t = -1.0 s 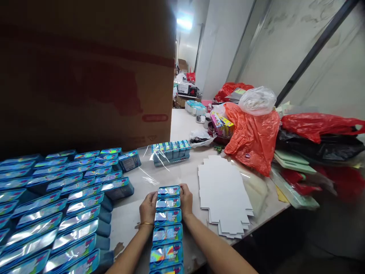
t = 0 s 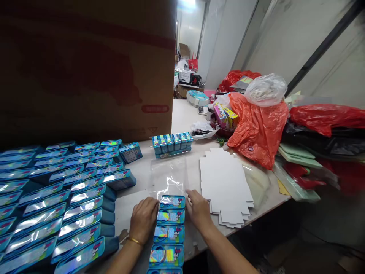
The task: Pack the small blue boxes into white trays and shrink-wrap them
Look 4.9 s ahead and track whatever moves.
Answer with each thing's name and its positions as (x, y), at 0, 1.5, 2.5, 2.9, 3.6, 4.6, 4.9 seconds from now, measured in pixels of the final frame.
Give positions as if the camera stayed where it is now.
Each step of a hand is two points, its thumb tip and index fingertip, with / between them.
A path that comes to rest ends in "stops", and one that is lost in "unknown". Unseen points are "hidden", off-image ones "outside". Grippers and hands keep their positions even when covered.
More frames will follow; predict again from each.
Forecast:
tray filled with blue boxes: (169, 240) (169, 243) (166, 269) (165, 271) (164, 227) (163, 235) (162, 237)
clear shrink-wrap bag: (169, 181) (171, 182) (167, 232) (165, 253) (163, 226) (161, 234) (161, 236)
left hand: (158, 205)/(160, 203) (153, 224)/(156, 219) outside unknown
right hand: (188, 197)/(185, 192) (188, 220)/(186, 221) outside outside outside (168, 177)/(172, 174) (170, 177)/(177, 176)

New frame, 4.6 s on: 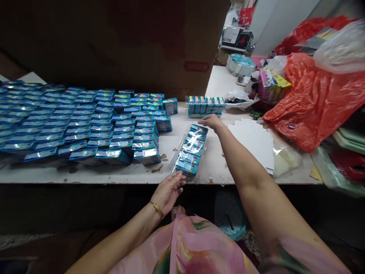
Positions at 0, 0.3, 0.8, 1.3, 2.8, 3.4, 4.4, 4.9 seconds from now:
tray filled with blue boxes: (192, 151) (191, 149) (205, 103) (206, 84) (208, 89) stops
clear shrink-wrap bag: (190, 150) (191, 148) (205, 102) (206, 83) (208, 88) stops
white foldable cardboard tray: (252, 145) (252, 145) (252, 145) (252, 145) (190, 162) (197, 162) (192, 155) (196, 153)
left hand: (182, 174)/(183, 172) (184, 172)/(185, 172) (182, 89)/(179, 92) (187, 68)/(185, 72) (172, 186)/(177, 175) (182, 177)/(181, 180) (192, 178)/(190, 181) (197, 178)/(192, 180)
right hand: (197, 122)/(200, 123) (200, 122)/(205, 123) (232, 84)/(236, 88) (235, 72)/(234, 76) (198, 201)/(192, 187) (191, 195)/(185, 188) (199, 177)/(198, 180) (202, 185)/(195, 179)

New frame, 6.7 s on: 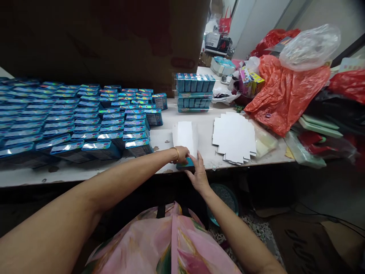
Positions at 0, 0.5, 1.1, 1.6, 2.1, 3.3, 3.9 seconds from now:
white foldable cardboard tray: (185, 142) (183, 141) (183, 142) (182, 145) (181, 150) (182, 176) (182, 179)
left hand: (186, 164)/(186, 160) (183, 162)/(187, 157) (185, 169)/(186, 168) (178, 174)/(183, 172) (185, 137)/(181, 131) (176, 151)/(179, 153) (176, 149)/(177, 153)
right hand: (189, 169)/(191, 154) (188, 167)/(187, 167) (190, 166)/(189, 165) (201, 162)/(196, 157) (194, 131)/(194, 130) (193, 149)/(187, 146) (189, 149)/(185, 146)

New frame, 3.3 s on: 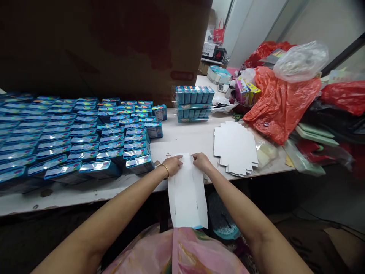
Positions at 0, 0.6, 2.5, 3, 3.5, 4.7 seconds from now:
white foldable cardboard tray: (186, 193) (187, 196) (191, 167) (193, 162) (196, 164) (202, 170)
left hand: (179, 166)/(183, 167) (179, 164)/(180, 167) (190, 190)/(192, 176) (186, 177)/(188, 163) (185, 177)/(189, 163) (193, 187)/(200, 177)
right hand: (197, 163)/(191, 160) (192, 164)/(188, 160) (207, 162)/(206, 157) (201, 173)/(200, 162) (201, 168)/(201, 170) (206, 158)/(203, 160)

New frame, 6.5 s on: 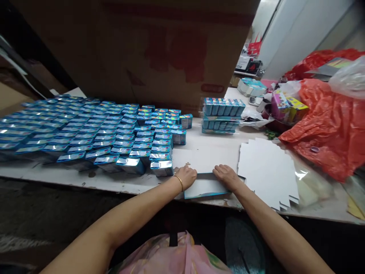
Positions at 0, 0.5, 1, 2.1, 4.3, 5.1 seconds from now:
bunch of three small blue boxes: (161, 161) (161, 161) (161, 161) (159, 166) (228, 168) (211, 164)
left hand: (191, 175)/(192, 176) (182, 181)/(185, 172) (145, 167)/(135, 151) (158, 179)/(147, 157) (224, 181)/(226, 152) (197, 177)/(201, 172)
right hand: (217, 172)/(216, 174) (187, 170)/(187, 154) (177, 185)/(184, 169) (157, 159)/(161, 148) unknown

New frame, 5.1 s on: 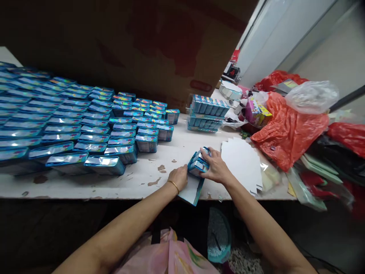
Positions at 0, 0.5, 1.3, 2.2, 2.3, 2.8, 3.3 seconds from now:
white foldable cardboard tray: (193, 186) (167, 180) (167, 178) (166, 186) (165, 188) (164, 183) (167, 185)
bunch of three small blue boxes: (200, 162) (175, 157) (176, 153) stops
pair of small blue boxes: (165, 132) (165, 132) (182, 119) (167, 175) stops
small blue box: (172, 116) (172, 116) (172, 116) (172, 116) (172, 116) (170, 118) (169, 193)
left hand: (185, 175)/(188, 169) (161, 176)/(162, 162) (160, 180)/(162, 166) (162, 188)/(158, 168) (164, 187)/(159, 166) (160, 185)/(160, 167) (158, 192)/(160, 172)
right hand: (200, 173)/(201, 149) (169, 154)/(168, 134) (179, 134)/(183, 108) (162, 188)/(163, 164) (163, 174)/(161, 153) (175, 117)/(172, 111) (177, 205)/(176, 183)

